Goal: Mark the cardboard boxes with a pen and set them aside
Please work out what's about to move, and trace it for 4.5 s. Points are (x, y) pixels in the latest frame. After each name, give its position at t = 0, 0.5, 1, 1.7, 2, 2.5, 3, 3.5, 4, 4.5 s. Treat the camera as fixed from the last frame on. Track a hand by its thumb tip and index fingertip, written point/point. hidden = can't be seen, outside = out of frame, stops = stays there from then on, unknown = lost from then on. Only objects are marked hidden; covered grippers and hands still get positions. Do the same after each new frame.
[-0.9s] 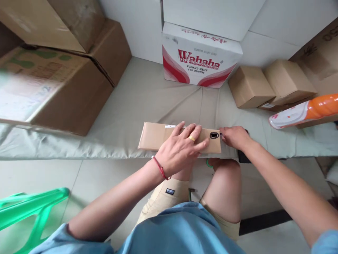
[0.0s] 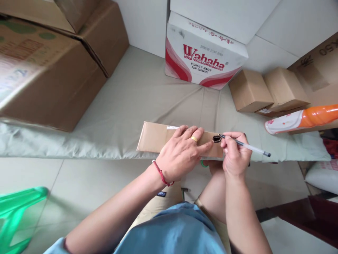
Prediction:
clear pen with black tip: (245, 145) (241, 148) (245, 149) (248, 152) (247, 153) (245, 149) (244, 149) (241, 147) (242, 146) (254, 149)
left hand: (199, 150)/(210, 143) (200, 150)/(210, 143) (199, 150)/(210, 143) (197, 150)/(210, 143) (198, 150)/(206, 138) stops
right hand: (227, 136)/(226, 137) (224, 137)/(220, 139) (228, 139)/(224, 140) (230, 143)/(227, 141) (228, 143)/(225, 144) (227, 142)/(223, 143) (226, 139)/(222, 139) (222, 139)/(218, 140) (222, 139)/(218, 141) (234, 140)/(231, 140)

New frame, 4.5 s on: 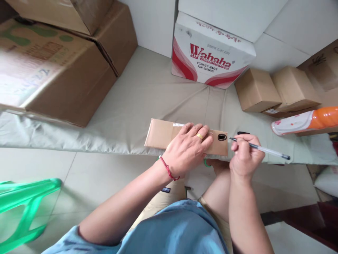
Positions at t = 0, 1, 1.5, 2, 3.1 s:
clear pen with black tip: (260, 148) hidden hidden hidden (221, 143)
black smartphone: (244, 134) (244, 145) (244, 150) (232, 166) (249, 158)
left hand: (202, 147)/(209, 138) (202, 150)/(209, 138) (202, 150)/(209, 138) (202, 150)/(209, 139) (188, 150)/(199, 129)
right hand: (239, 138)/(236, 139) (235, 152)/(249, 150) (236, 157)/(249, 154) (218, 177)/(239, 165) (237, 163)/(253, 159)

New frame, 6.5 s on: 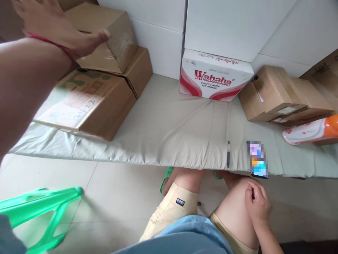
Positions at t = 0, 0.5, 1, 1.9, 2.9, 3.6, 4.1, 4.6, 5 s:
plain taped cardboard box with torn corner: (100, 39) hidden hidden (219, 180) (229, 198) (211, 170) (212, 178) (226, 209) (217, 187)
right hand: (251, 187)/(247, 182) (245, 184)/(241, 180) (246, 182)/(242, 178) (247, 203)/(255, 184) (226, 197)/(225, 165) (225, 142)/(231, 144) (226, 155)/(224, 157) unknown

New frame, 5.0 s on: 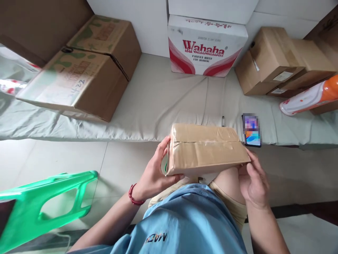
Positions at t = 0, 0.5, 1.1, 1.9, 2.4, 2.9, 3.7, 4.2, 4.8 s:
plain taped cardboard box with torn corner: (207, 150) (206, 157) (196, 132) stops
clear pen with black tip: (223, 121) (223, 121) (230, 118) (235, 115) (239, 115) (253, 92) (185, 95) (174, 100) (176, 99)
left hand: (183, 176)/(172, 137) (170, 179)/(167, 139) (175, 153)/(166, 134) (190, 150)/(197, 137) (196, 153)/(193, 136) (196, 152)/(193, 137) (198, 152)/(195, 136) stops
right hand: (249, 162)/(243, 150) (235, 175)/(236, 166) (232, 134)/(231, 136) (225, 124)/(232, 123) (240, 122)/(243, 118) (247, 87)/(255, 93) (178, 105)/(180, 107) (171, 110)/(173, 113) (175, 109)/(177, 113)

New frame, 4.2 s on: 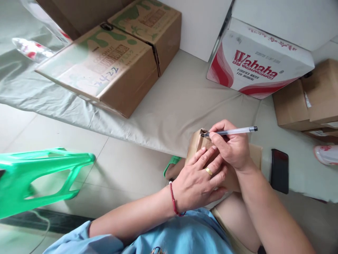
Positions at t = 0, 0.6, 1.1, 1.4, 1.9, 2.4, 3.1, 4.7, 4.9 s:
clear pen with black tip: (231, 132) (233, 132) (236, 129) (235, 129) (233, 130) (236, 129) (232, 133) (268, 161) (268, 161)
right hand: (211, 133)/(211, 137) (215, 132)/(216, 138) (218, 131)/(218, 136) (218, 130)/(218, 136) (214, 129)/(214, 132) (216, 129)/(216, 133) (212, 134)/(211, 137) (270, 167)/(285, 171) (263, 167)/(276, 174)

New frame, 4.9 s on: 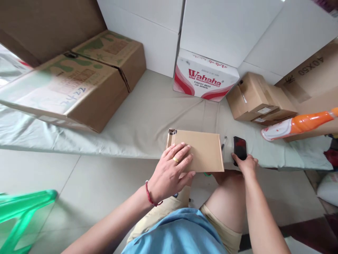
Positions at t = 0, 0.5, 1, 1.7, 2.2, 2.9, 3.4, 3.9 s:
plain taped cardboard box with torn corner: (195, 150) (195, 150) (201, 150) (202, 153) (200, 160) (196, 169) (213, 187) (241, 146)
black smartphone: (240, 150) (244, 156) (185, 147) (180, 149) (236, 151) (244, 146) (243, 149) (243, 149)
left hand: (193, 171)/(194, 157) (148, 164)/(147, 164) (167, 161)/(168, 160) (169, 167)/(174, 164) unknown
right hand: (231, 154)/(243, 157) (240, 158)/(244, 158) (176, 164)/(196, 143) (167, 165)/(191, 145) (220, 158)/(241, 148) (235, 148)/(249, 146) (272, 204)/(241, 161) (277, 155)/(262, 143)

